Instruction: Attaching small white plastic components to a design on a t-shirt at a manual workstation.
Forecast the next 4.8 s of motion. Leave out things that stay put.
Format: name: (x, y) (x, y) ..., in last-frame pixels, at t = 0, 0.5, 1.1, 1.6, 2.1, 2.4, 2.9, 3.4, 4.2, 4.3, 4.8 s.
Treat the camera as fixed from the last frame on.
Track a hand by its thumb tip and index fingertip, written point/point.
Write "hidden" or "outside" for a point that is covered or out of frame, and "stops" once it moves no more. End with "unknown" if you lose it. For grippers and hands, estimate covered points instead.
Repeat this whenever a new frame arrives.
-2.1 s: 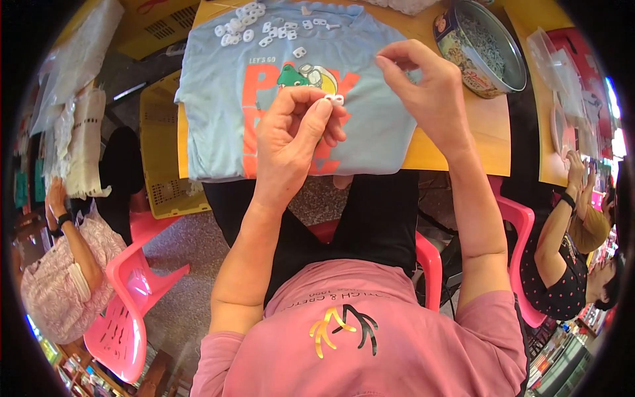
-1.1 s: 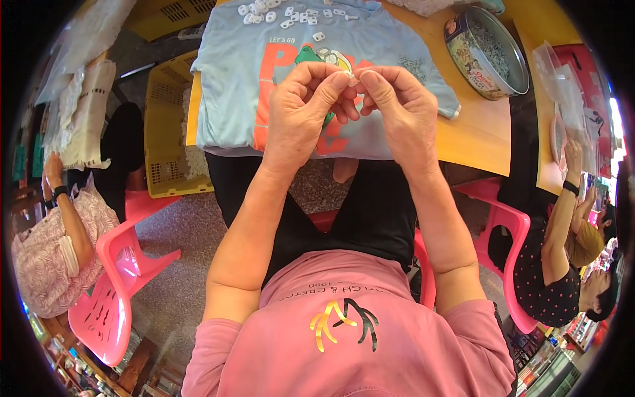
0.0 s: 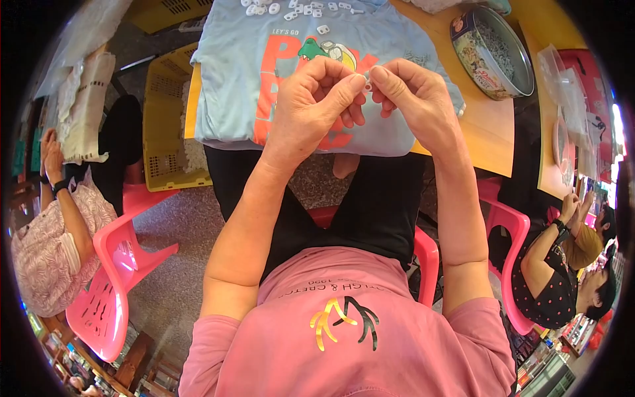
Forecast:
white plastic cord-lock insert: (367, 86) (368, 86) (361, 86) (360, 79) (359, 69) (353, 64) (353, 74) (353, 76) (347, 68) (347, 66) (355, 75)
left hand: (360, 79)/(356, 84) (363, 82)/(359, 86) (358, 77)/(354, 83) (354, 72)/(354, 76) (352, 71)/(356, 73) (348, 67)/(351, 68) (342, 66)/(349, 78) (347, 72)/(349, 84) (343, 69)/(346, 76) (342, 68)/(345, 77) (347, 70)/(348, 85)
right hand: (374, 70)/(371, 87) (376, 69)/(375, 85) (365, 70)/(371, 81) (376, 66)/(366, 77) (367, 78)/(364, 79) (361, 72)/(357, 76) (373, 71)/(374, 70) (371, 72)/(370, 79) (354, 67)/(364, 76) (357, 66)/(363, 76) (370, 71)/(372, 74)

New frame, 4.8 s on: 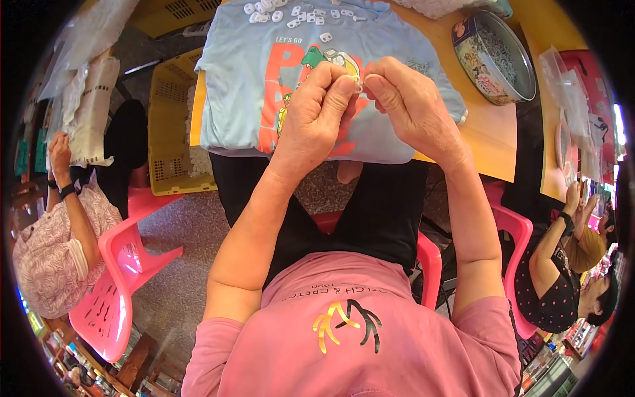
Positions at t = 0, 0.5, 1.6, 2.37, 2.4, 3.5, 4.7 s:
white plastic cord-lock insert: (357, 84) (358, 84) (351, 80) (348, 77) (348, 78) (339, 70) (342, 74)
left hand: (350, 79)/(351, 93) (352, 86)/(354, 93) (348, 81)/(349, 92) (341, 78)/(347, 90) (341, 77)/(347, 90) (332, 73)/(339, 84) (340, 75)/(345, 83)
right hand: (372, 80)/(374, 82) (367, 85)/(372, 89) (361, 83)/(367, 90) (288, 13)/(294, 7) (291, 12)/(296, 7) (371, 70)/(359, 62) (380, 69)/(359, 57)

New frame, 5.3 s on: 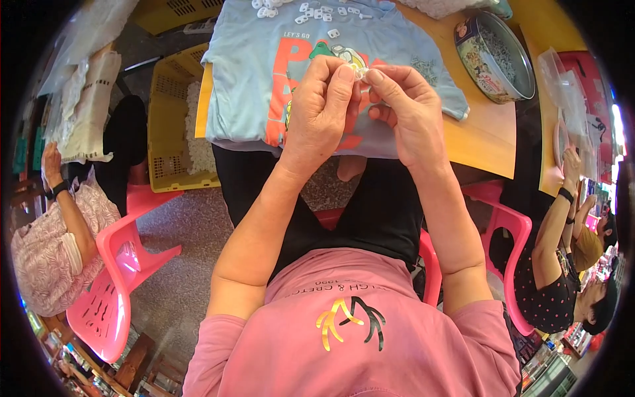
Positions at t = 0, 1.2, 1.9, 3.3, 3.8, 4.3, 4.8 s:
white plastic cord-lock insert: (354, 70) (356, 70) (355, 69) (337, 86) (338, 87) (340, 86) hidden
white rounded plastic cord-lock housing: (363, 73) (373, 64) (362, 65) (343, 77) (341, 82) (339, 83) (161, 101)
left hand: (347, 70)/(354, 78) (352, 70)/(357, 81) (349, 70)/(356, 77) (341, 91)/(355, 40) (342, 94)/(370, 66) (348, 90)/(367, 68) (327, 52)/(346, 42)
right hand: (378, 73)/(373, 69) (385, 68)/(381, 60) (374, 69)/(368, 56) (365, 75)/(344, 65) (359, 86)/(342, 72) (358, 87)/(342, 74) outside

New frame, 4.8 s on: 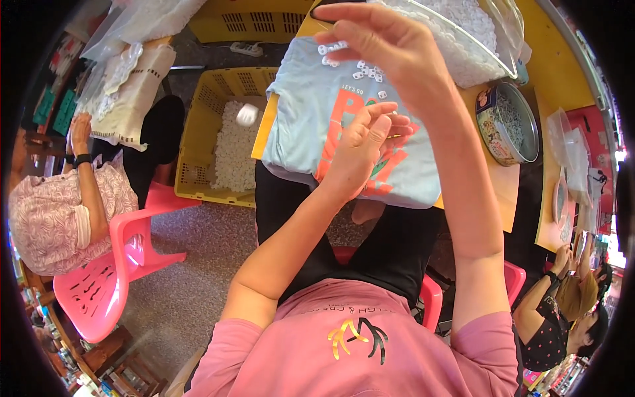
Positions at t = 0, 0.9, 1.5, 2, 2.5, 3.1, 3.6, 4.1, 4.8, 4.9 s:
white plastic cord-lock insert: hidden (406, 99) (409, 136) (407, 138) (400, 135) (398, 147) (405, 152) stops
left hand: (381, 112)/(394, 105) (410, 151)/(414, 151) (404, 143)/(400, 133) (404, 146)/(400, 139) (397, 141)/(397, 134) (394, 148)/(395, 143) (400, 153)/(401, 148) stops
right hand: (345, 24)/(329, 13) (412, 101)/(406, 94) (421, 139)/(414, 135) (419, 138)/(409, 132) (409, 147)/(406, 135) (418, 156)/(424, 148) (450, 161)/(453, 153) (451, 162)/(454, 155) (452, 162)/(447, 150) (451, 163)/(445, 151)

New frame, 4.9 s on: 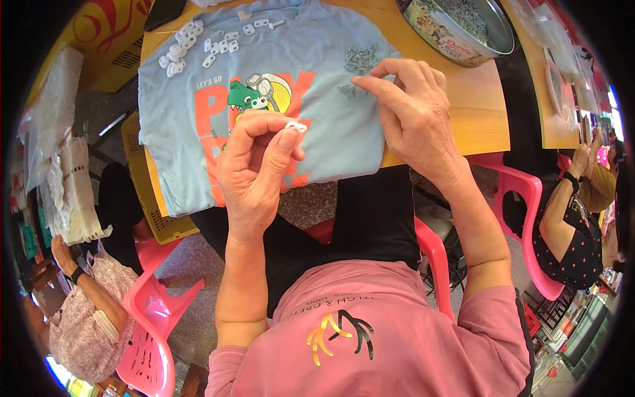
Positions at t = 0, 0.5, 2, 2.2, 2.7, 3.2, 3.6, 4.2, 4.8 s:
right hand: (387, 96)/(369, 85) (379, 96)/(379, 86) (371, 90)/(373, 82) (372, 92)/(375, 85) (377, 91)/(382, 82) (375, 95)/(375, 87) (375, 94)/(382, 87) (376, 91)/(377, 83) (338, 93)/(330, 88)

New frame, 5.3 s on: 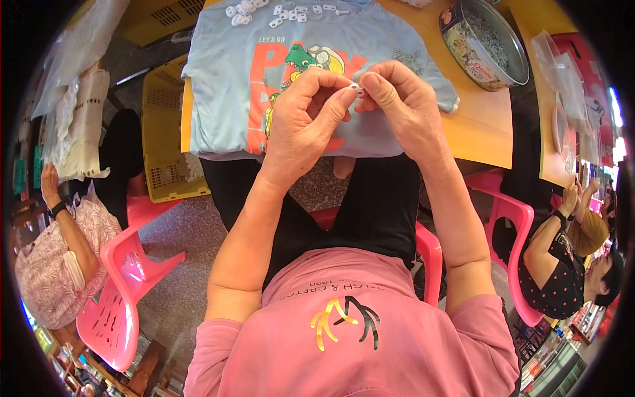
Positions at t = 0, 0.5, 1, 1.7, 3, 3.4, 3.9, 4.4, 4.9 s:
white plastic cord-lock insert: (356, 88) (356, 87) (355, 86) (350, 83) (349, 84) (347, 84) (342, 77) stops
tiny metal spring: (361, 88) (362, 86) (360, 84) hidden (354, 86) (352, 81) (350, 75) hidden hidden
left hand: (350, 93)/(347, 90) (352, 91)/(347, 91) (351, 90)/(344, 93) (347, 88)/(341, 90) (344, 86)/(339, 91) (345, 89)/(341, 94) (337, 76)/(335, 79) (340, 77)/(337, 81) (338, 81)/(337, 84)
right hand: (368, 76)/(359, 83) (370, 74)/(361, 81) (366, 76)/(361, 79) (358, 74)/(357, 80) (361, 83)/(364, 80) (357, 86)/(365, 84) (360, 73)/(363, 70) (358, 78)/(366, 74) (351, 81)/(362, 80)

